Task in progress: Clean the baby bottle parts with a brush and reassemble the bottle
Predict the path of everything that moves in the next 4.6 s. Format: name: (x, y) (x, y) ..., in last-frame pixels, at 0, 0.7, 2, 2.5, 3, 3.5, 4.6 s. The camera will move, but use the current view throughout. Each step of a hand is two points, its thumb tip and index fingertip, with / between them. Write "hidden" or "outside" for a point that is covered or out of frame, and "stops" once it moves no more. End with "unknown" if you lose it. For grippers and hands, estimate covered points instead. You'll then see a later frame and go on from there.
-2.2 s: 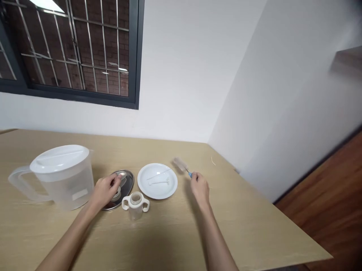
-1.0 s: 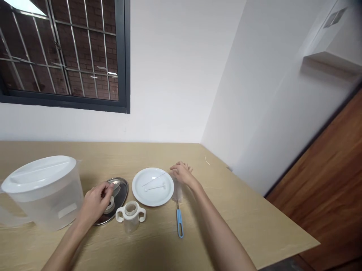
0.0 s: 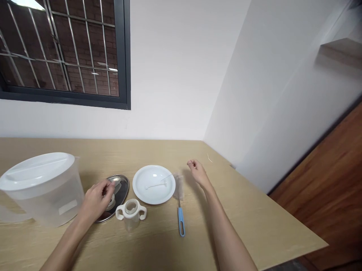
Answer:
thin wire straw brush: (176, 169) (194, 164) (190, 166) (140, 156) (130, 162) (129, 163) (125, 169)
clear bottle nipple with straw: (159, 184) (160, 183) (131, 168) (123, 177) (125, 179) stops
left hand: (115, 184)/(110, 193) (161, 185)/(158, 180) (134, 171)/(129, 165) (124, 180)/(120, 173) (127, 183)/(121, 176) (127, 182)/(123, 174) (127, 180)/(125, 175)
right hand: (189, 161)/(188, 165) (206, 163)/(203, 164) (206, 155)/(202, 159) (160, 138)/(160, 140) (149, 143)/(148, 145) (143, 147)/(143, 149) (131, 153)/(130, 158)

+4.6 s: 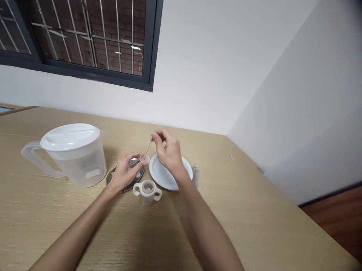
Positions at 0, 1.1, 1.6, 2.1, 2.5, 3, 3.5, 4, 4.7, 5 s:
thin wire straw brush: (148, 149) (141, 152) (145, 149) (151, 146) (164, 142) (159, 143) (154, 145) (146, 150) (142, 151) (142, 153)
left hand: (146, 161)/(144, 155) (143, 159)/(137, 154) (142, 164)/(134, 160) (143, 166)/(133, 162) (142, 166)/(136, 158) (144, 166)/(139, 157) (145, 166)/(140, 158) (147, 165)/(142, 157) (143, 161)/(139, 154) (142, 162)/(137, 157)
right hand: (155, 134)/(153, 139) (143, 144)/(144, 149) (153, 137)/(153, 142) (162, 131)/(162, 135) (186, 121)/(184, 126) (177, 125)/(176, 129) (169, 128)/(169, 132) (155, 135)/(154, 139) (146, 143)/(146, 148) (144, 145)/(145, 150)

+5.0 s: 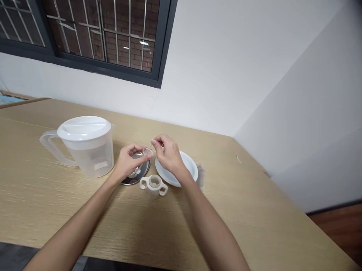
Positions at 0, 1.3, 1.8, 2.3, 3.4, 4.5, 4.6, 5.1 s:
thin wire straw brush: (150, 148) (162, 142) (170, 139) (168, 140) (169, 139) (152, 146) stops
left hand: (150, 157)/(145, 151) (151, 163)/(142, 155) (150, 164)/(144, 153) (151, 163)/(145, 153) (153, 165)/(148, 145) (152, 159)/(143, 143) stops
right hand: (153, 141)/(154, 145) (177, 127)/(176, 132) (194, 120)/(192, 125) (186, 123)/(185, 128) (187, 122)/(188, 128) (158, 136)/(157, 140) stops

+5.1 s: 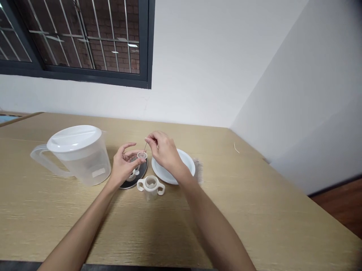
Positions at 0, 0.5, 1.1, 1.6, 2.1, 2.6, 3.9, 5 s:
left hand: (145, 160)/(135, 145) (142, 157)/(134, 144) (143, 157)/(137, 145) (144, 158)/(140, 146) (145, 159)/(141, 144) (144, 159)/(139, 145) (146, 161)/(145, 150) (144, 163)/(145, 150)
right hand: (148, 138)/(148, 143) (142, 146)/(141, 150) (143, 147)/(142, 151) (145, 142)/(144, 146) (150, 136)/(149, 140) (147, 136)/(147, 138) (153, 132)/(148, 138) (160, 128)/(156, 133)

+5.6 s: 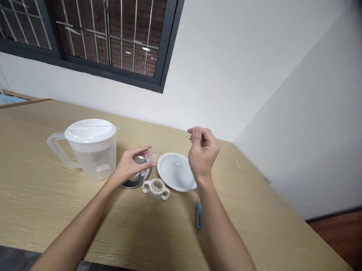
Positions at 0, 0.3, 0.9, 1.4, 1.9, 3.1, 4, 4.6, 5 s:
thin wire straw brush: (172, 145) (169, 145) (168, 146) (165, 147) (159, 149) (156, 150) (151, 149) (153, 149) (157, 150)
right hand: (197, 129)/(189, 133) (190, 130)/(183, 134) (185, 133)/(179, 138) (180, 134)/(174, 139) (168, 138)/(163, 143) (160, 141)/(157, 146) (152, 147)/(149, 151) (156, 145)/(152, 148) (161, 143)/(156, 146)

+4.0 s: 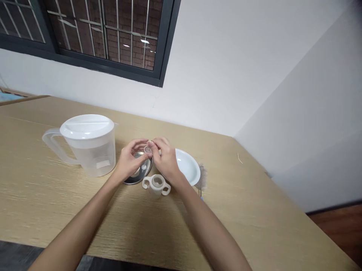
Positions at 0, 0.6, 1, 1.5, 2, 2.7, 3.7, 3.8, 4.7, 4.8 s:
thin wire straw brush: (150, 145) (153, 145) (156, 145) (158, 145) (160, 144) (167, 143) (163, 144) (161, 145) (154, 148) (154, 148)
left hand: (152, 154)/(148, 141) (153, 155)/(153, 142) (155, 157)/(156, 144) (155, 158)/(157, 145) (155, 159)/(157, 147) (155, 160)/(153, 144) (156, 160)/(154, 145) (156, 160)/(153, 145) (155, 159)/(151, 144) (155, 159)/(150, 144)
right hand: (152, 142)/(148, 147) (156, 140)/(152, 144) (161, 138)/(156, 142) (164, 137)/(158, 141) (170, 135)/(162, 139) (188, 128)/(179, 132) (178, 131)/(171, 136) (174, 132)/(167, 137) (157, 138)/(152, 144) (157, 138)/(153, 145)

